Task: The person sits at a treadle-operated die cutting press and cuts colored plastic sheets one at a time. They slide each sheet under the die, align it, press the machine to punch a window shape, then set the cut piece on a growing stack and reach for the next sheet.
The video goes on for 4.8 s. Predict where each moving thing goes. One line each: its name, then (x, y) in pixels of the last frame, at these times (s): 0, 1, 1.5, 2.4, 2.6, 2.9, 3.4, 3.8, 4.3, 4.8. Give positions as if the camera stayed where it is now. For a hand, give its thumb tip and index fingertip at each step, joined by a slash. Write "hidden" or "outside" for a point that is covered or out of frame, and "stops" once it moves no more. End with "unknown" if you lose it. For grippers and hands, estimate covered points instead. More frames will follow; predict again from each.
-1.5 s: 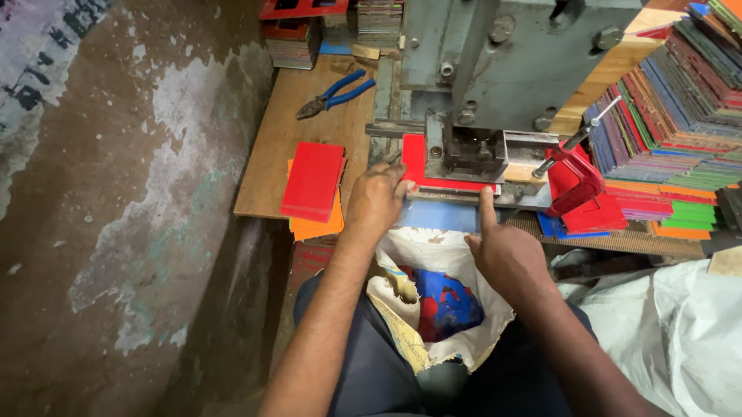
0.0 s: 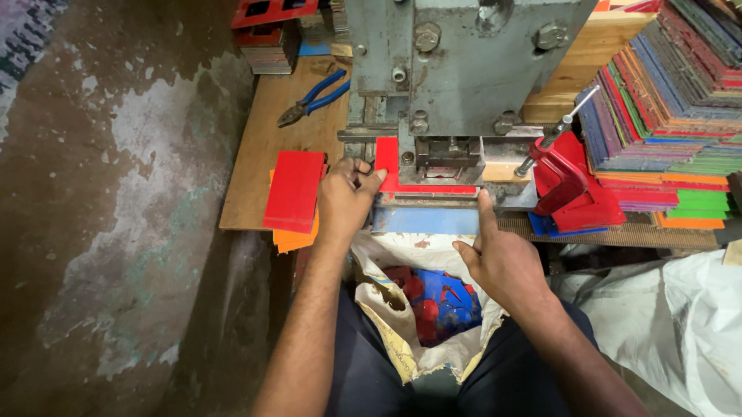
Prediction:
red plastic sheet: (420, 174) (390, 271) (466, 331) (680, 200) outside outside hidden hidden hidden hidden
red plastic sheet: (294, 190) (294, 190) (294, 190) (308, 176) (306, 176) (301, 182) (312, 202) (326, 173) (328, 163) (335, 159)
left hand: (382, 173)/(365, 173) (345, 263)/(349, 254) (403, 298)/(410, 290) (321, 217)/(277, 206) (318, 215)/(278, 206) (305, 216)/(273, 209) (287, 263)/(276, 208) (322, 221)/(320, 162) (323, 205)/(332, 151) (325, 196)/(326, 148)
right hand: (458, 246)/(492, 193) (454, 264)/(477, 215) (487, 396)/(490, 314) (664, 258)/(698, 214) outside outside (538, 237)/(544, 223) (405, 229)/(412, 182) (405, 228)/(408, 190) (402, 230)/(408, 190)

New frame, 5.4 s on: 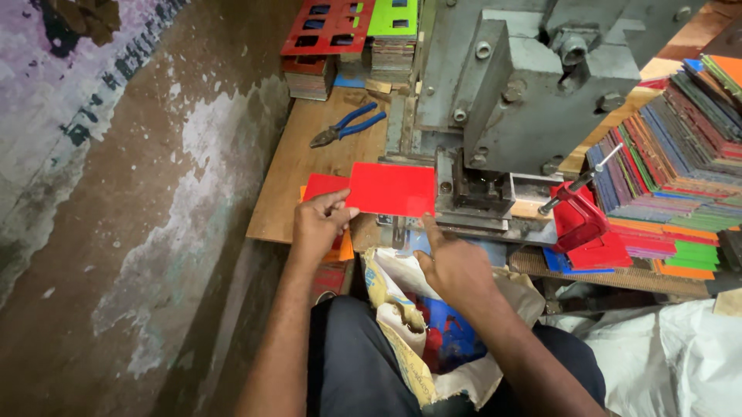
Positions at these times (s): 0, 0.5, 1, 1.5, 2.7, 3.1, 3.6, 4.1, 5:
red plastic sheet: (392, 189) (391, 189) (393, 190) (452, 203) (457, 203) (459, 204) (455, 206) (456, 206) (425, 268)
left hand: (354, 210)/(347, 191) (356, 209)/(348, 191) (359, 210)/(350, 195) (420, 217)/(411, 202) (418, 216)/(407, 200) (415, 218)/(404, 200) (411, 207)/(399, 192) (414, 204)/(404, 193) (374, 281)/(374, 272)
right hand: (419, 257)/(432, 216) (419, 257)/(433, 213) (419, 259)/(437, 217) (477, 269)/(500, 224) (473, 272)/(496, 225) (468, 275)/(497, 226) (471, 264)/(506, 224) (472, 263)/(509, 223) (466, 298)/(473, 280)

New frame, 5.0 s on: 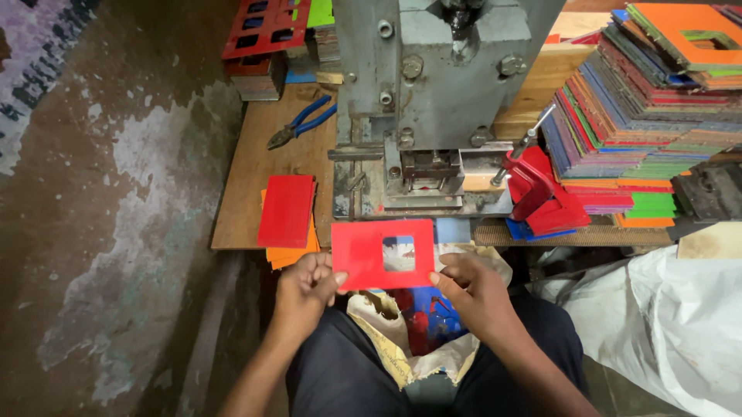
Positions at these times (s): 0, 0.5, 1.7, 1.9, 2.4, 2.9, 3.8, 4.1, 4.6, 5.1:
red plastic sheet: (383, 254) (571, 244) hidden hidden hidden hidden hidden hidden hidden hidden
red plastic sheet: (286, 211) (287, 206) (317, 206) (334, 198) (331, 189) (339, 181) (342, 182) (341, 182) (342, 182) (349, 182)
left hand: (343, 273)/(342, 265) (317, 242)/(286, 224) (297, 259)/(276, 209) (310, 245)/(304, 191) (304, 224)/(314, 174) (312, 213)/(316, 156) (314, 207)/(302, 190) (315, 207)/(301, 192) (314, 206)/(302, 193) (323, 207)/(310, 193)
right hand: (433, 277)/(440, 259) (640, 282)/(623, 283) (593, 216)/(586, 220) (425, 259)/(430, 238) (390, 248)/(394, 208) (392, 248)/(397, 208) (384, 245)/(391, 202) (382, 248)/(391, 201) (381, 248)/(392, 203) (385, 248)/(402, 200)

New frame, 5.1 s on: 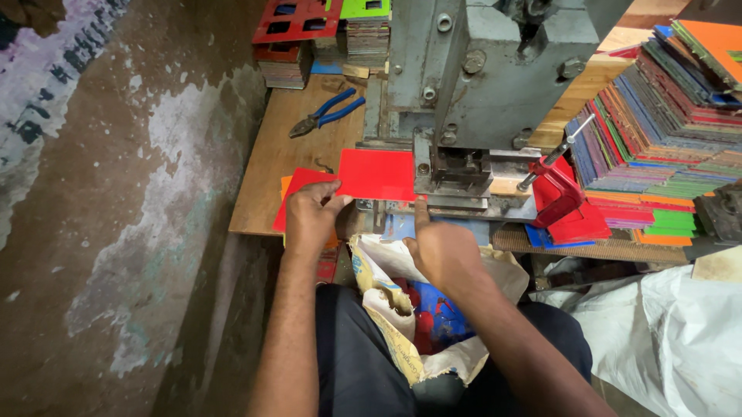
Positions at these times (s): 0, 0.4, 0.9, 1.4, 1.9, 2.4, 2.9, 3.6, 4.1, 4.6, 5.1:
red plastic sheet: (378, 175) (391, 175) (433, 187) (433, 187) (434, 187) (434, 187) (434, 186) (434, 186) (433, 190) (414, 265) (437, 268)
left hand: (348, 198)/(335, 183) (361, 199)/(349, 186) (404, 202)/(393, 187) (403, 202)/(392, 186) (404, 202)/(393, 186) (405, 202)/(392, 187) (391, 190)/(379, 183) (397, 185)/(388, 189) (400, 192)/(388, 189) (371, 282)/(369, 275) (387, 285)/(387, 275)
right hand: (407, 243)/(427, 197) (421, 245)/(441, 200) (460, 246)/(481, 201) (456, 248)/(480, 203) (455, 248)/(480, 202) (454, 246)/(481, 202) (464, 238)/(499, 198) (461, 239)/(493, 200) (458, 241)/(489, 205) (462, 291)/(466, 274) (491, 286)/(481, 278)

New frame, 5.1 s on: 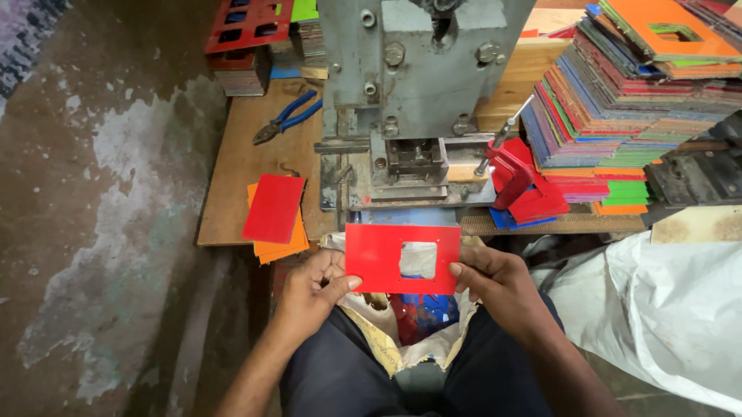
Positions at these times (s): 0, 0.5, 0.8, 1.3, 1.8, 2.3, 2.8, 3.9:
red plastic sheet: (401, 258) (553, 181) outside outside (705, 6) stops
red plastic sheet: (274, 208) (274, 208) (277, 205) (275, 202) (277, 204) (315, 188) (331, 180) (329, 174)
left hand: (355, 280)/(354, 270) (310, 237)/(296, 222) (288, 225)/(247, 196) (294, 235)/(252, 212) (286, 235)/(254, 213) (293, 225)/(285, 167) (306, 212)/(312, 156) (300, 199)/(286, 182)
right hand: (456, 270)/(447, 264) (602, 235)/(597, 237) outside outside (719, 104)/(711, 120) (389, 250)/(394, 234) (372, 235)/(377, 196) (365, 237)/(377, 191)

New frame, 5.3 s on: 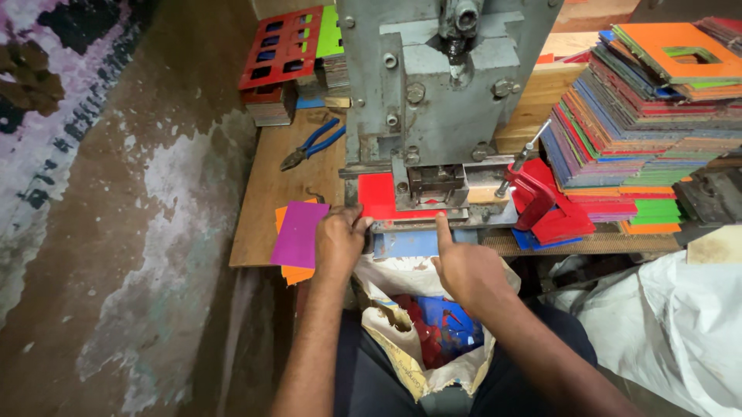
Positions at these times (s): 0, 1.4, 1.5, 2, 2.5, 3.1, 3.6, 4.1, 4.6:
red plastic sheet: (397, 199) (390, 196) (391, 196) (391, 196) (390, 195) (363, 215) (352, 274) (430, 292) (427, 301)
left hand: (369, 220)/(359, 207) (363, 205)/(351, 218) (363, 206)/(350, 219) (365, 205)/(351, 219) (367, 205)/(352, 218) (334, 222)/(322, 233) (315, 279)/(307, 287) (412, 289)/(411, 282) (409, 291)/(413, 281)
right hand: (435, 263)/(446, 216) (391, 273)/(394, 216) (392, 271)/(394, 216) (408, 267)/(414, 212) (407, 267)/(416, 213) (403, 285)/(404, 244) (424, 298)/(430, 266) (454, 292)/(456, 297) (456, 295)/(454, 299)

